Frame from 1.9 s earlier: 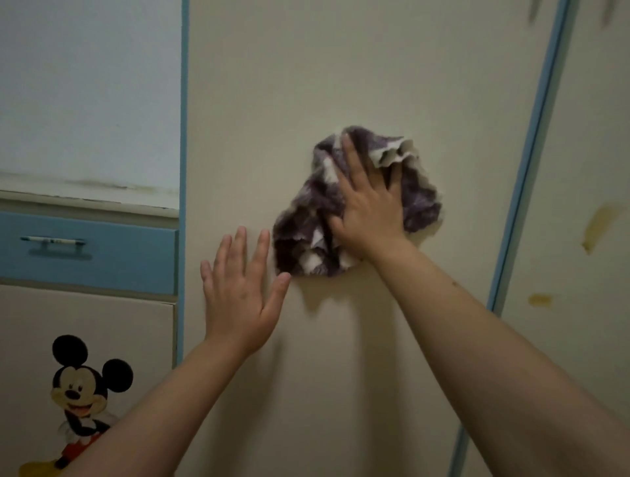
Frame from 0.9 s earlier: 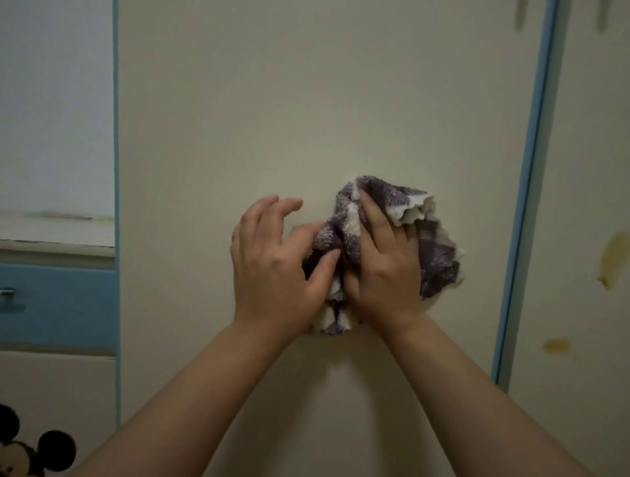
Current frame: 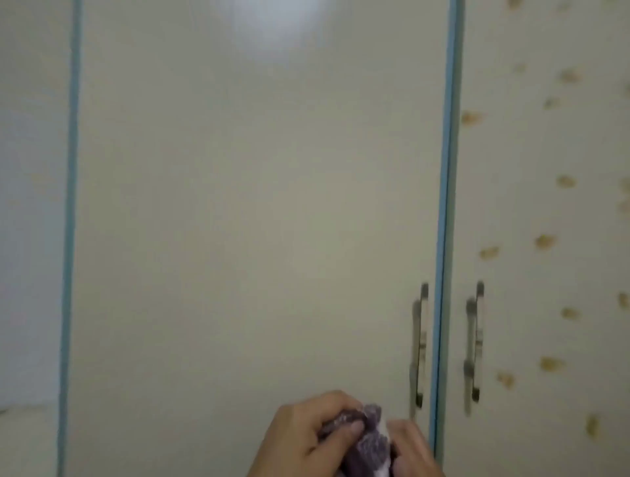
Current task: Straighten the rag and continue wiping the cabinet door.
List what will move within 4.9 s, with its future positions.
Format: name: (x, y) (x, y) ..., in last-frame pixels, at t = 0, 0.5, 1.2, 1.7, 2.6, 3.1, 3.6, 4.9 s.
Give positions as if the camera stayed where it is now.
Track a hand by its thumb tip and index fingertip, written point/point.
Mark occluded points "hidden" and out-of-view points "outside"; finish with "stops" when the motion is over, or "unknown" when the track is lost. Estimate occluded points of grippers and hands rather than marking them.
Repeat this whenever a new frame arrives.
purple and white checkered rag: (364, 443) (405, 415) (618, 319) (544, 264) (518, 247) (518, 142) (516, 58) outside
left hand: (365, 417)/(380, 408) (427, 328)/(440, 339) (554, 253)/(564, 257) (475, 206)/(470, 207) (523, 247)/(484, 219) (535, 132)/(515, 84) (538, 37)/outside outside
right hand: (373, 432)/(341, 424) (429, 413)/(435, 400) outside (588, 215)/(574, 216) (529, 240)/(549, 198) (534, 140)/(547, 101) (538, 43)/(550, 1) outside

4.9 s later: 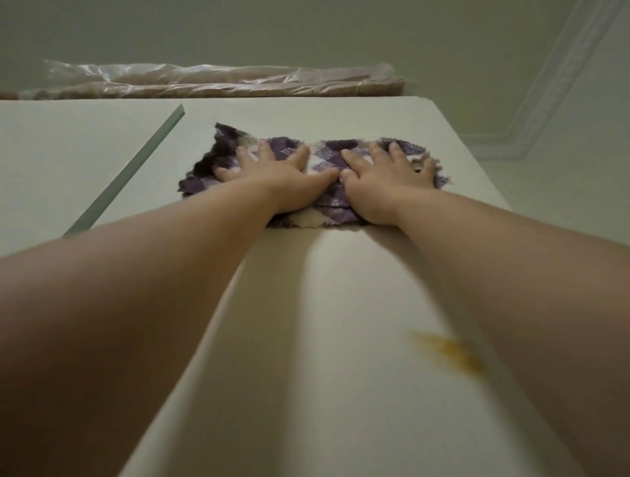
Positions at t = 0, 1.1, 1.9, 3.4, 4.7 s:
purple and white checkered rag: (320, 182) (237, 172) (319, 177) (386, 327) outside
left hand: (341, 167)/(308, 142) (241, 164)/(214, 140) (335, 172)/(300, 142) (398, 303)/(339, 240) outside/(114, 407)
right hand: (345, 163)/(344, 143) (254, 160)/(251, 139) (345, 160)/(339, 141) (400, 312)/(401, 250) outside/(213, 414)

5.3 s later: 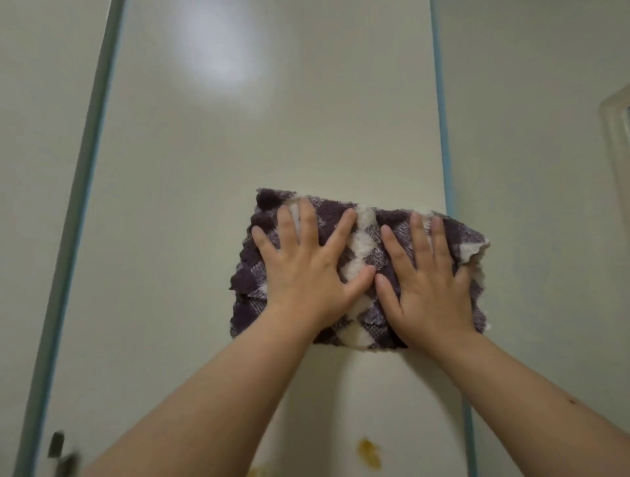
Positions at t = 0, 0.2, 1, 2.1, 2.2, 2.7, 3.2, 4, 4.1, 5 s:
purple and white checkered rag: (359, 273) (355, 265) (332, 385) (279, 382) (268, 416) outside outside outside outside outside
left hand: (371, 259)/(344, 204) (366, 252)/(343, 195) (336, 368)/(311, 307) (283, 361)/(252, 308) (273, 398)/(244, 340) outside outside outside outside outside/(257, 463)
right hand: (378, 271)/(387, 223) (369, 257)/(376, 212) (349, 376)/(365, 322) (297, 362)/(307, 314) (286, 396)/(293, 343) outside outside outside outside outside/(328, 473)

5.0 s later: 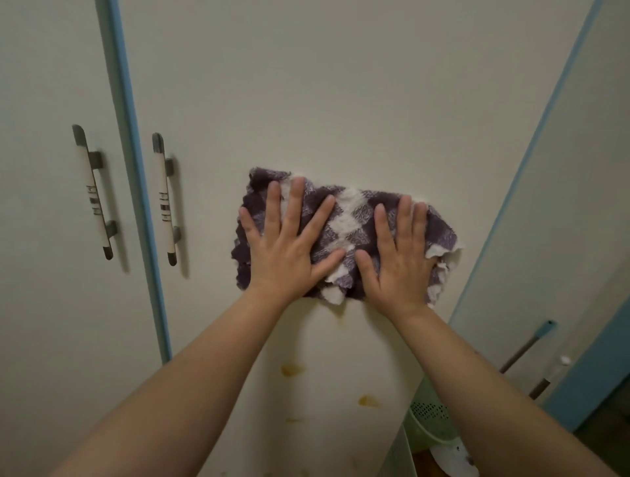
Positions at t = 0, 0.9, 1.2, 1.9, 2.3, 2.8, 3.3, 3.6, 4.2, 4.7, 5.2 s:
purple and white checkered rag: (343, 241) (293, 299) (250, 305) (230, 328) (254, 340) (312, 371) (232, 389) (243, 389) (383, 424) (268, 430) (215, 429)
left hand: (344, 245)/(323, 190) (290, 309)/(270, 260) (244, 319)/(221, 269) (187, 357)/(179, 305) (189, 338)/(170, 304) (180, 340)/(164, 313) (163, 387)/(170, 352) (183, 381)/(173, 354) (198, 398)/(183, 359) (168, 413)/(178, 357) (165, 426)/(170, 388)
right hand: (359, 243)/(386, 199) (309, 302)/(303, 265) (262, 313)/(259, 269) (193, 307)/(260, 281) (219, 338)/(229, 295) (292, 358)/(294, 329) (200, 387)/(197, 358) (211, 388)/(205, 366) (372, 407)/(399, 386) (246, 421)/(254, 389) (191, 421)/(179, 406)

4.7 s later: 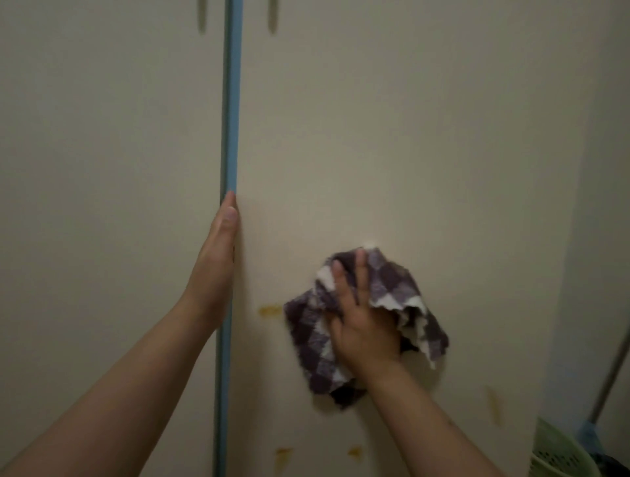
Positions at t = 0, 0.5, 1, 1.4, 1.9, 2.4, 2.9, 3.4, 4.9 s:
purple and white checkered rag: (360, 323) (281, 324) (474, 403) (459, 436) (299, 447) (282, 350) (358, 378) (509, 406) (436, 316)
left hand: (235, 210)/(238, 191) (223, 257)/(225, 233) (260, 283)/(236, 256) (252, 281)/(235, 262) (222, 302)/(217, 282) (208, 292)/(228, 287) (244, 302)/(232, 284) (240, 300)/(229, 287) (257, 330)/(232, 314)
right hand: (328, 307)/(333, 265) (243, 317)/(234, 267) (439, 393)/(445, 342) (413, 426)/(437, 376) (261, 456)/(252, 415) (234, 355)/(218, 319) (318, 375)/(309, 333) (476, 394)/(476, 349) (401, 298)/(409, 258)

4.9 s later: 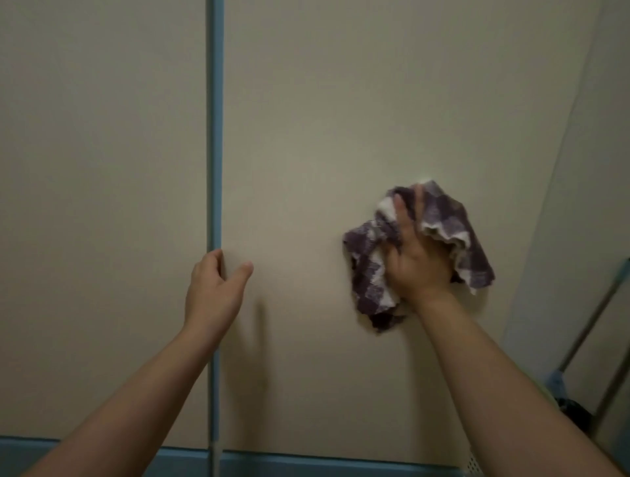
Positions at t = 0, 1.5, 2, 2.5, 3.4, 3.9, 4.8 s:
purple and white checkered rag: (413, 253) (266, 388) (266, 436) (359, 450) (465, 288) (476, 173) outside
left hand: (245, 261)/(223, 248) (220, 327)/(220, 310) (224, 335)/(222, 317) (233, 344)/(213, 330) (260, 214)/(227, 183) (268, 187)/(235, 144) outside
right hand: (382, 236)/(393, 199) (236, 412)/(235, 380) (249, 442)/(245, 468) (333, 473)/(342, 465) (431, 259)/(465, 224) (446, 133)/(494, 89) outside

